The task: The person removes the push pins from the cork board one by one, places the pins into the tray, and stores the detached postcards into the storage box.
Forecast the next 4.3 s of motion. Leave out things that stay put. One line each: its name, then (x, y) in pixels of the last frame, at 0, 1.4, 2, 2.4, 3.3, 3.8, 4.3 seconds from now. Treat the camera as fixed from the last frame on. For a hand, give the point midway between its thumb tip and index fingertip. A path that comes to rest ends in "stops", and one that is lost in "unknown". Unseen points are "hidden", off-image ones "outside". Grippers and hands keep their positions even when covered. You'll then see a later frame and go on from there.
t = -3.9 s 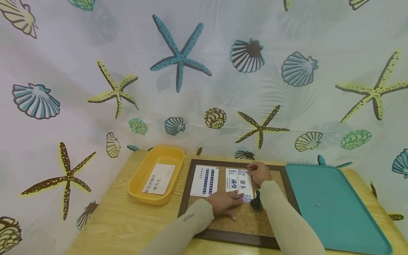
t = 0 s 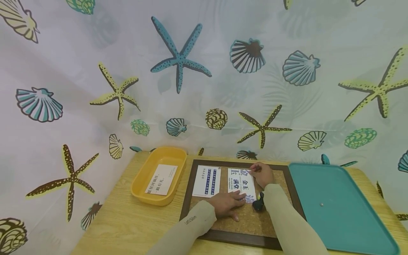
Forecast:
small push pin: (249, 169) (274, 175) (312, 195) (330, 207) (329, 216) stops
right hand: (250, 168) (273, 172) (308, 187) (326, 200) (328, 207) stops

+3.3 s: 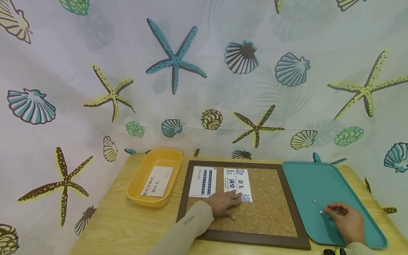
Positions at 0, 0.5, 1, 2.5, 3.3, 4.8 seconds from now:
right hand: (321, 203) (320, 203) (319, 202) (270, 189) (247, 201) unknown

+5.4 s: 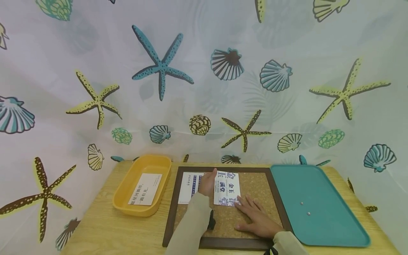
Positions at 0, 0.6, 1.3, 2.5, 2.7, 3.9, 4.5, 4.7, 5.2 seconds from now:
white postcard with blue floral corners and large characters: (227, 188) (228, 186) (227, 186) (207, 174) (201, 172) (162, 169) (148, 173) (145, 176) (144, 179)
left hand: (217, 169) (219, 174) (219, 174) (197, 164) (191, 162) (152, 161) (137, 164) (136, 166) (136, 169)

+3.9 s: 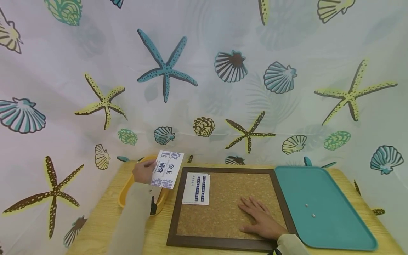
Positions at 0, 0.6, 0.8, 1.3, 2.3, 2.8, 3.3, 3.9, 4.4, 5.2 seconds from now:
white postcard with blue floral corners and large characters: (167, 169) (152, 173) (149, 176) (149, 179) (150, 187) stops
left hand: (157, 161) (143, 164) (141, 166) (141, 169) (142, 172) (142, 169) (143, 168) (145, 167) (151, 165) (171, 166)

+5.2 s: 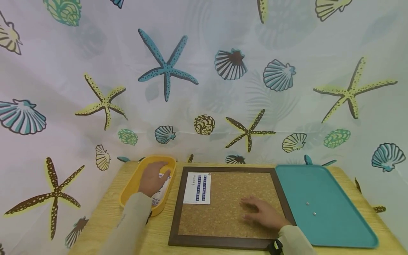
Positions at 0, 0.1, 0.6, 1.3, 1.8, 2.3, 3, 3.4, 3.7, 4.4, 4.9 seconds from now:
left hand: (172, 165) (175, 166) (193, 177) (207, 200) (206, 204) stops
right hand: (240, 202) (240, 201) (236, 194) (226, 181) (218, 176) (212, 173) (211, 171) stops

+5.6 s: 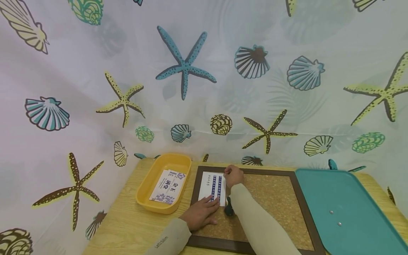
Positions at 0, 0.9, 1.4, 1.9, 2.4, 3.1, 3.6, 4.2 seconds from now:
small push pin: (224, 174) (225, 173) (225, 173) (225, 173) (225, 174) (226, 173) (230, 172) (242, 173)
right hand: (225, 170) (225, 171) (226, 172) (226, 172) (226, 172) (226, 171) (229, 170) (240, 172)

